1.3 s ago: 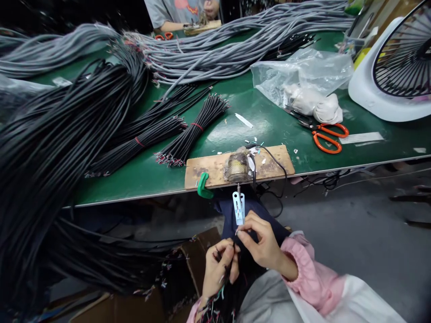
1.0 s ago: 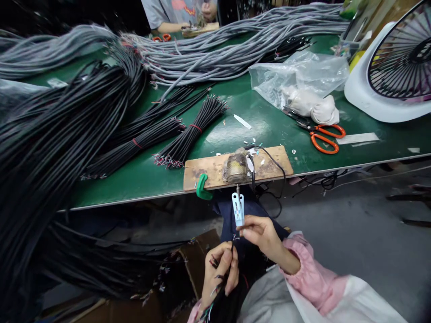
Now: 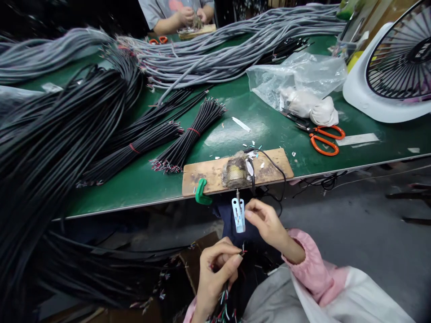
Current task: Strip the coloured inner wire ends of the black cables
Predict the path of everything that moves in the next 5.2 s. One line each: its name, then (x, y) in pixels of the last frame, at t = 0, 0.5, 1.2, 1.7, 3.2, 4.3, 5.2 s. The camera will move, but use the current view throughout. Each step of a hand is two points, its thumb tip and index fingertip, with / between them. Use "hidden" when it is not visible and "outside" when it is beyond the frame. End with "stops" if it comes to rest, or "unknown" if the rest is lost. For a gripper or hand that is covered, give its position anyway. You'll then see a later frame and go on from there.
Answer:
banded bundle of short black cables: (229, 298) (242, 297) (236, 300) (232, 301) (234, 282) (236, 305) (235, 307)
left hand: (239, 254)/(241, 254) (257, 252)/(248, 267) (245, 256)/(245, 265) (243, 249)/(242, 263) (239, 234)/(239, 243) (245, 248)/(247, 258) (240, 250)/(241, 261)
right hand: (243, 215)/(246, 222) (243, 246)/(237, 243) (244, 260)/(246, 256) (241, 246)/(243, 248) (252, 196)/(236, 217) (239, 241)/(244, 247) (242, 242)/(243, 251)

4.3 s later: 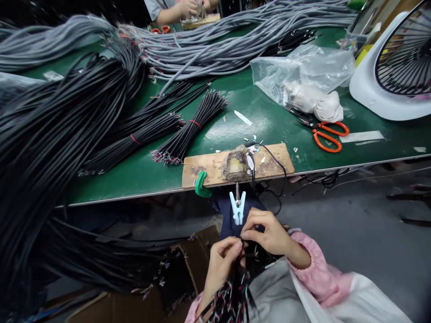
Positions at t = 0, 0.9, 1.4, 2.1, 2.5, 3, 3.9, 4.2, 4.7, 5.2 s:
banded bundle of short black cables: (232, 294) (231, 297) (233, 298) (228, 294) (227, 289) (223, 274) (224, 299) (226, 299) stops
left hand: (242, 241)/(244, 251) (238, 242)/(238, 253) (245, 246)/(245, 258) (242, 246)/(245, 258) (239, 245)/(241, 248) (238, 229)/(239, 237) (243, 239)/(243, 260) unknown
right hand: (237, 234)/(242, 240) (240, 236)/(241, 244) (249, 239)/(245, 245) (244, 247)/(245, 250) (246, 204)/(241, 217) (241, 195)/(228, 211) (236, 233)/(235, 234) (231, 237)/(236, 243) (243, 235)/(238, 239) (242, 237)/(239, 239)

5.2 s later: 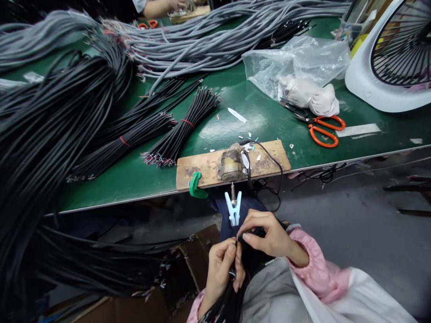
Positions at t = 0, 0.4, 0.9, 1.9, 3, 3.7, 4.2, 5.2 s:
banded bundle of short black cables: (228, 301) (225, 302) (224, 303) (217, 291) (223, 287) (226, 296) (230, 298) (233, 294)
left hand: (232, 244)/(238, 263) (233, 242)/(238, 262) (233, 242)/(238, 261) (231, 246)/(234, 251) (237, 240)/(237, 250) (231, 246)/(236, 258) (234, 243)/(238, 253) (230, 246)/(233, 246)
right hand: (240, 237)/(237, 239) (240, 237)/(234, 241) (240, 233)/(237, 238) (240, 209)/(232, 219) (241, 224)/(244, 233) (245, 248)/(242, 251) (239, 236)/(238, 240) (239, 238)/(229, 240)

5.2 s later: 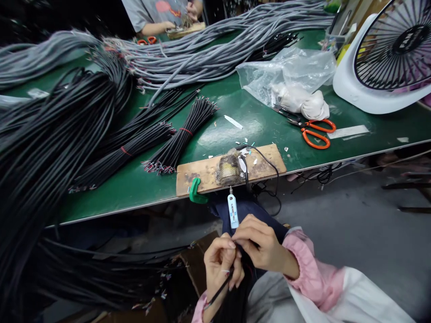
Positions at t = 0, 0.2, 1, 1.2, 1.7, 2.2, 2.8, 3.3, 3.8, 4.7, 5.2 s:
banded bundle of short black cables: (234, 296) (234, 298) (250, 268) (251, 271) (227, 292) (220, 270) (223, 266) (227, 278) (231, 287) stops
left hand: (231, 249)/(234, 249) (230, 252)/(233, 254) (237, 235)/(237, 234) (237, 237)/(237, 236) (214, 238)/(212, 228) unknown
right hand: (239, 240)/(229, 243) (245, 216)/(239, 221) (237, 195)/(221, 215) (245, 202)/(231, 220) (239, 297)/(226, 257) (230, 284)/(229, 257) (232, 280)/(231, 251) (234, 285)/(231, 258) (237, 278)/(235, 263) (241, 268)/(238, 265) (242, 275)/(235, 262)

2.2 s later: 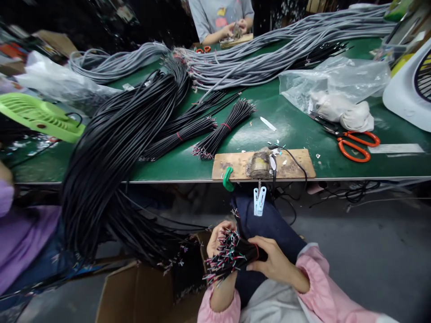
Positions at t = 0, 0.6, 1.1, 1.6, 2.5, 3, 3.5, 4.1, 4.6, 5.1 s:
banded bundle of short black cables: (234, 256) (238, 252) (241, 263) (245, 272) (248, 271) (248, 272) (247, 274) (237, 260) (238, 260) (245, 266)
right hand: (242, 271)/(243, 247) (243, 268)/(245, 242) (245, 274)/(244, 249) (249, 268)/(248, 254) (254, 260)/(250, 257) (253, 266)/(248, 253) (252, 267)/(248, 255) (252, 262)/(250, 247) (252, 260)/(250, 245) (245, 257)/(239, 254)

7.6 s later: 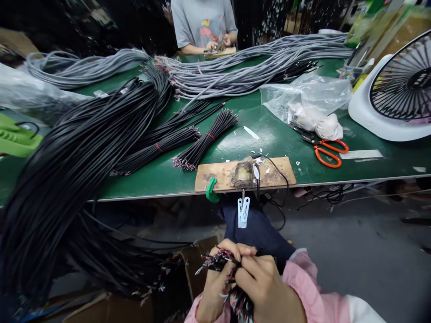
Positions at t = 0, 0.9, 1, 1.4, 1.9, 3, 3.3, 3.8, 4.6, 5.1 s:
banded bundle of short black cables: (232, 283) (231, 287) (231, 286) (233, 288) (235, 286) (231, 294) (235, 293) (243, 269) (246, 260) (241, 282)
left hand: (232, 259)/(237, 262) (242, 255)/(235, 268) (241, 257)/(235, 266) (239, 262)/(236, 263) unknown
right hand: (232, 283)/(230, 283) (240, 253)/(234, 248) (241, 252)/(231, 248) (241, 259)/(234, 256) (244, 245)/(242, 250) (244, 256)/(234, 255) (249, 237)/(244, 244) (243, 197)/(234, 213) (254, 202)/(238, 217) (247, 240)/(245, 247)

